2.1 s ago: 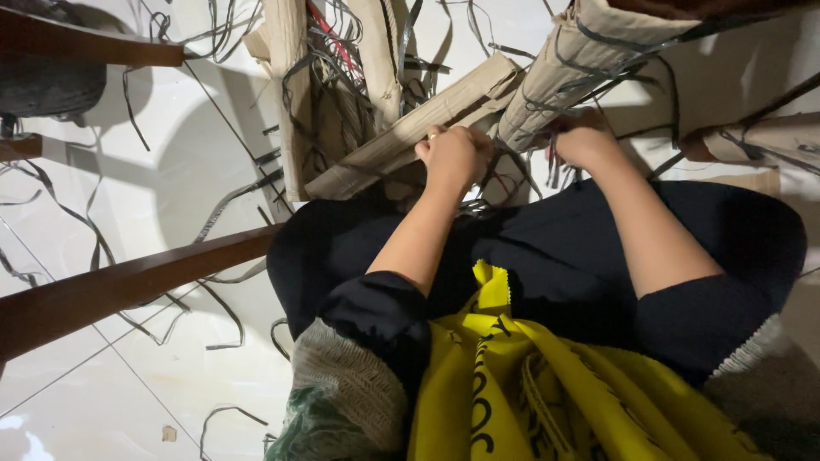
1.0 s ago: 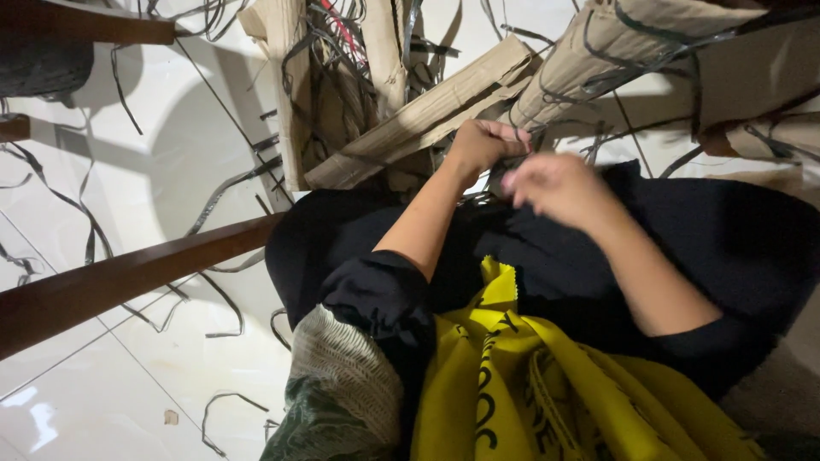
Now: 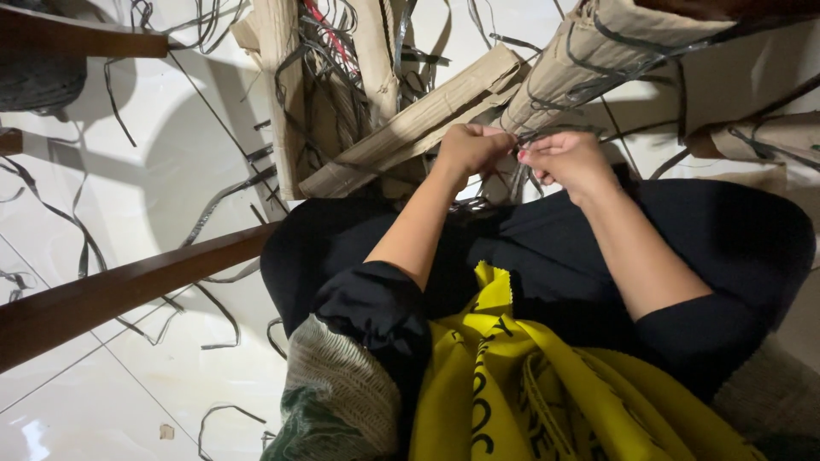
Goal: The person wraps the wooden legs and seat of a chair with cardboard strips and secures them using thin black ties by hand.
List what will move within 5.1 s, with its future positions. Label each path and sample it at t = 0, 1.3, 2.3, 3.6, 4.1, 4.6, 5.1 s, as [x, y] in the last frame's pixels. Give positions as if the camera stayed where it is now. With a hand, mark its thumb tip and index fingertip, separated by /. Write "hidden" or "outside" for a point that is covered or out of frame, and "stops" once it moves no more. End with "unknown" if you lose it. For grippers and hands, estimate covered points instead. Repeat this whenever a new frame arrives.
thin black tie: [516, 147] [521, 142] [521, 147] [525, 135] [535, 135] [526, 139] [525, 136]
left hand: [514, 142]/[508, 142] [510, 139]/[511, 142] [520, 156]/[519, 153] [518, 149]/[520, 147] [526, 143]/[522, 141] stops
right hand: [520, 156]/[529, 151] [525, 151]/[534, 143] [526, 161]/[532, 152] [571, 106]/[568, 121] [561, 145]/[556, 146] [530, 169]/[523, 169] [526, 145]/[526, 148]

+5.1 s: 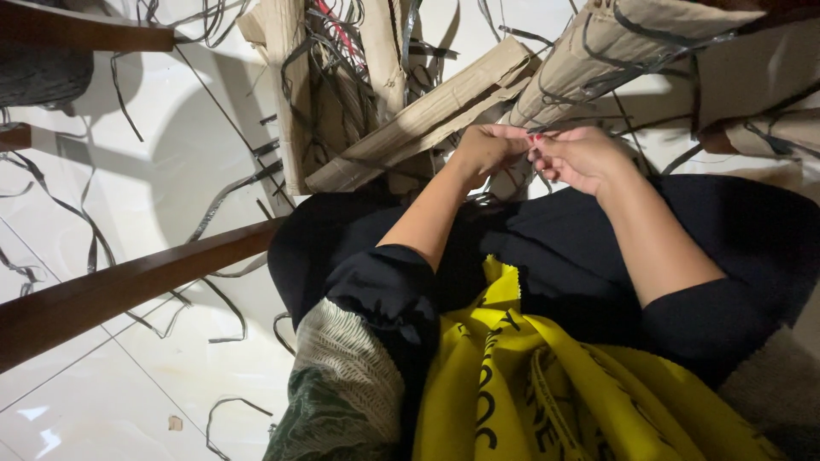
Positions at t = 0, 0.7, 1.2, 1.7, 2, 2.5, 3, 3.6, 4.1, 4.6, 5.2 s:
long folded cardboard strip: [420, 118] [420, 118] [420, 118] [420, 118] [420, 118] [420, 118] [420, 118] [420, 118] [420, 118] [420, 118] [411, 138]
left hand: [534, 142]/[533, 134] [534, 136]/[525, 139] [538, 138]/[522, 142] [539, 139]/[517, 140] [536, 142]/[521, 142] [529, 144]/[525, 137] [532, 149]/[521, 140] [522, 144]/[514, 154] [521, 156]/[519, 148] [506, 140]/[505, 134] [451, 139]/[452, 90]
right hand: [534, 142]/[534, 144] [537, 146]/[543, 139] [544, 141]/[550, 138] [542, 137]/[552, 132] [539, 140]/[557, 137] [542, 141]/[551, 132] [540, 139]/[555, 133] [555, 138]/[562, 139] [565, 145]/[566, 144] [514, 160]/[529, 152] [513, 165]/[513, 153]

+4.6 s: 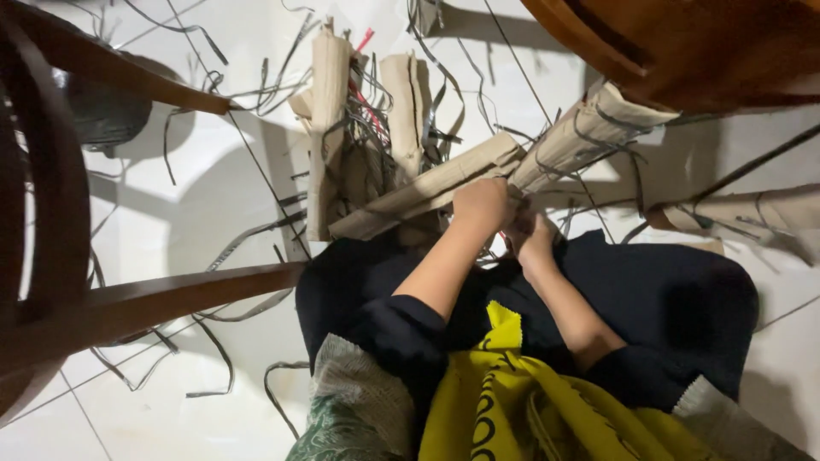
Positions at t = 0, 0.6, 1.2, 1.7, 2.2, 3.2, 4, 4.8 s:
long folded cardboard strip: [427, 188] [417, 199] [444, 203] [424, 224] [413, 228] [385, 210] stops
left hand: [502, 201]/[500, 197] [453, 201]/[454, 164] [426, 238]/[425, 227] [479, 265]/[475, 226] [503, 270]/[492, 227] [458, 326]/[478, 319] [360, 448]/[351, 439] outside
right hand: [502, 224]/[514, 218] [501, 228]/[501, 218] [530, 237]/[531, 230] [564, 189]/[566, 185] [529, 214]/[534, 221] [434, 224]/[433, 201] [299, 391]/[282, 381] [307, 437]/[308, 427]

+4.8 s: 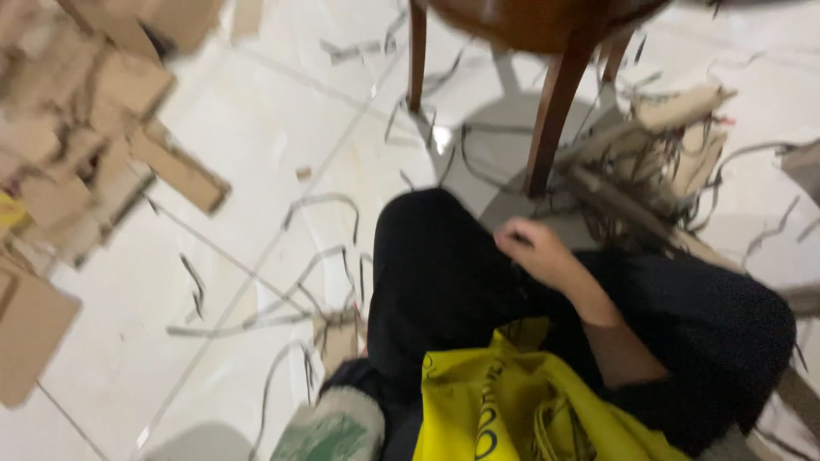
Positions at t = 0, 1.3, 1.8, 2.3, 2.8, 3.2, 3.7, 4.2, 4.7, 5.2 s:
round-seat wooden chair: [538, 19] [510, 11] [437, 33] [386, 63] [355, 90] [328, 103] [278, 133] [216, 155] [196, 155] [172, 180]
left hand: [348, 295]/[365, 290] [411, 77]/[422, 66] [371, 116]/[379, 106] [332, 153]/[344, 141] [315, 184]/[327, 168] [304, 193]/[316, 178] [270, 215]/[278, 199] [237, 243]/[243, 226] [232, 252]/[239, 232] [221, 281]/[229, 263]
right hand: [502, 242]/[498, 242] [525, 174]/[549, 149] [502, 183]/[517, 161] [473, 198]/[491, 173] [460, 204]/[473, 178] [451, 197]/[467, 173] [428, 206]/[440, 178] [401, 218]/[407, 187] [391, 225]/[370, 185] [388, 223]/[357, 196]

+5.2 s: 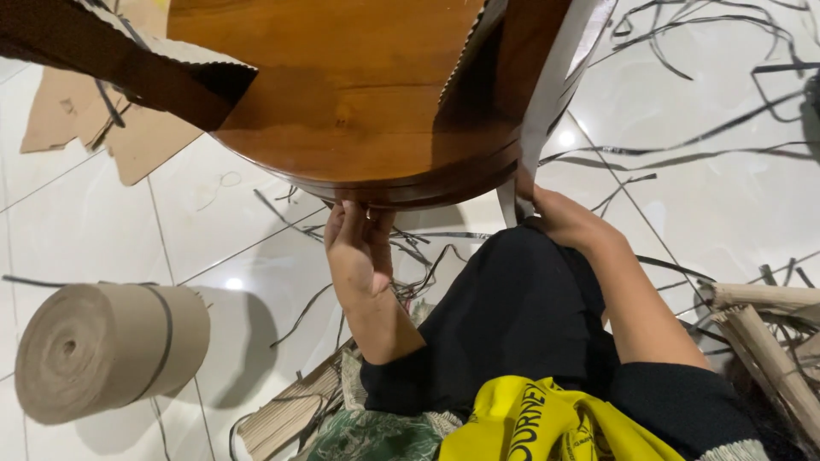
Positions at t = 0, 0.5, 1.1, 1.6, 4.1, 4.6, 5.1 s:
round-seat wooden chair: [365, 83] [344, 112] [287, 145] [272, 140] [284, 118] [262, 116] [300, 95]
left hand: [343, 201]/[358, 186] [319, 226]/[336, 205] [292, 266]/[303, 242] [278, 270]/[283, 241] [285, 234]/[283, 203] [279, 261]/[275, 217] [294, 256]/[296, 226]
right hand: [521, 224]/[506, 176] [511, 216]/[499, 211] [472, 239]/[459, 233] [467, 240]/[460, 228] unknown

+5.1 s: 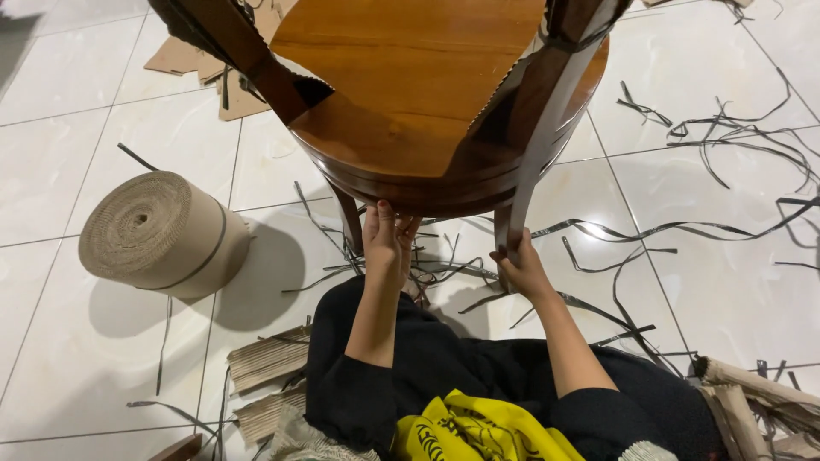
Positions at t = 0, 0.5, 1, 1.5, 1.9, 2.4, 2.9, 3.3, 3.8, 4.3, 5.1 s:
round-seat wooden chair: [429, 90] [427, 103] [384, 115] [328, 149] [288, 173] [265, 183] [253, 192] [240, 205] [231, 223] [232, 225] [223, 220]
left hand: [380, 207]/[385, 188] [367, 218]/[371, 202] [330, 231]/[338, 216] [293, 260]/[299, 242] [270, 287]/[271, 270] [265, 310]/[263, 292] [267, 322]/[266, 306] [271, 334]/[271, 317] [278, 346]/[276, 329] [281, 346]/[277, 328] [281, 346]/[263, 332]
right hand: [492, 257]/[508, 232] [486, 267]/[504, 250] [460, 278]/[479, 261] [431, 285]/[452, 265] [414, 292]/[432, 270] [408, 296]/[425, 271] [410, 293]/[420, 271] [412, 295]/[417, 269] [418, 301]/[417, 276] [404, 293]/[413, 259] [433, 295]/[423, 272]

